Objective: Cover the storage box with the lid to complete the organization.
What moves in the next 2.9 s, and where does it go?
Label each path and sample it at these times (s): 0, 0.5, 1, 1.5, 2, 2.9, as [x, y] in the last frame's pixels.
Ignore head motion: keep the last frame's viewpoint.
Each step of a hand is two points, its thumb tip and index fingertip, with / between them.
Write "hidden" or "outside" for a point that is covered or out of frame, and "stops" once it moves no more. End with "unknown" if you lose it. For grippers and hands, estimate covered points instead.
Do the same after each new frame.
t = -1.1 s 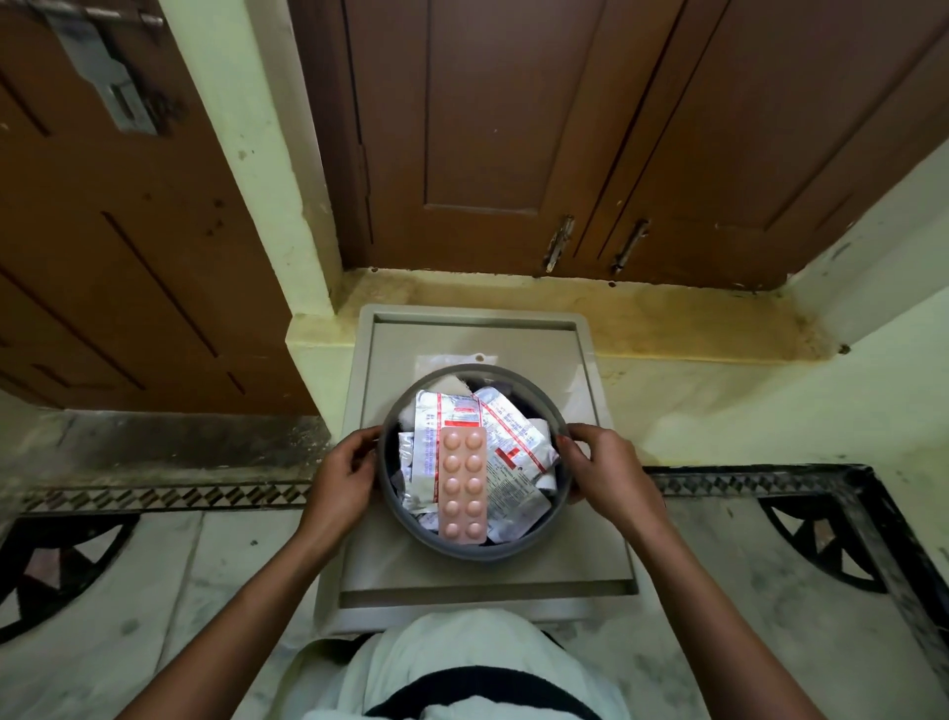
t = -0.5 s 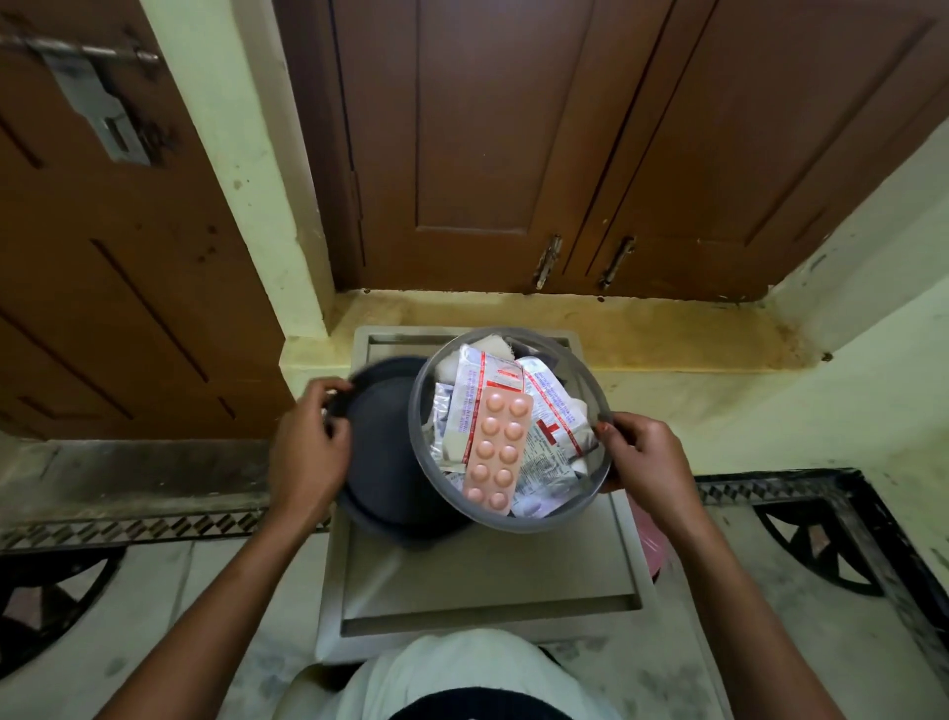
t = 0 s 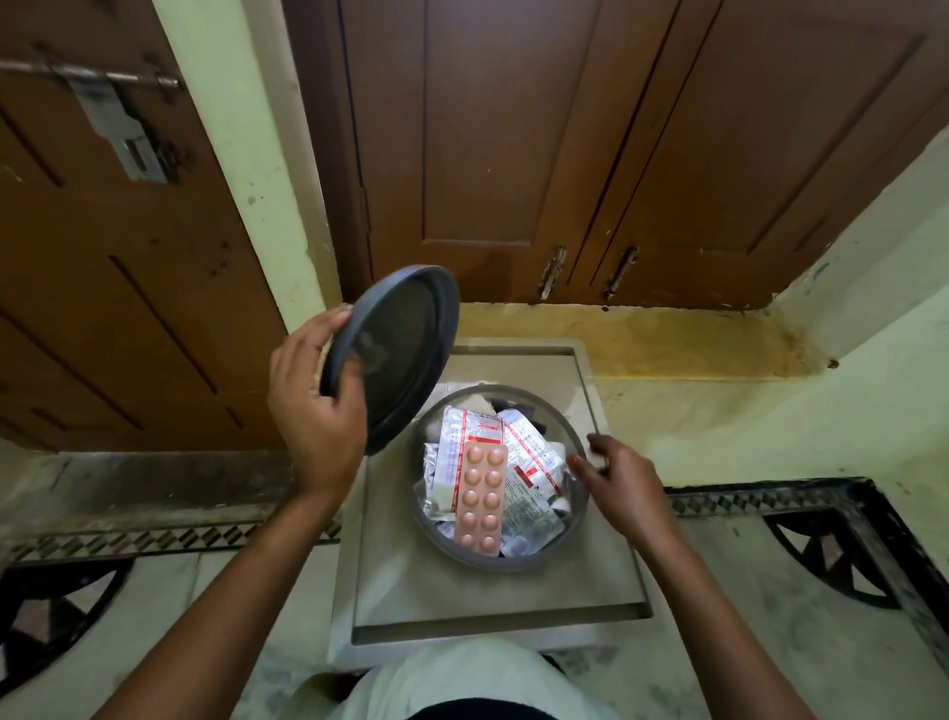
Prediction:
round clear storage box of medicines: [498, 477] [431, 426] hidden hidden hidden hidden
round dark grey lid: [394, 356] [530, 471] [497, 467] [500, 470] [494, 479] [495, 484]
left hand: [355, 341]/[345, 309] [525, 485]/[528, 451] [445, 404]/[441, 389] [444, 411]/[424, 399] [435, 467]/[402, 436] [481, 519]/[389, 476]
right hand: [574, 451]/[583, 441] [575, 436]/[590, 424] [528, 400]/[548, 427] [538, 400]/[551, 436] [544, 473]/[548, 476] [541, 529]/[591, 489]

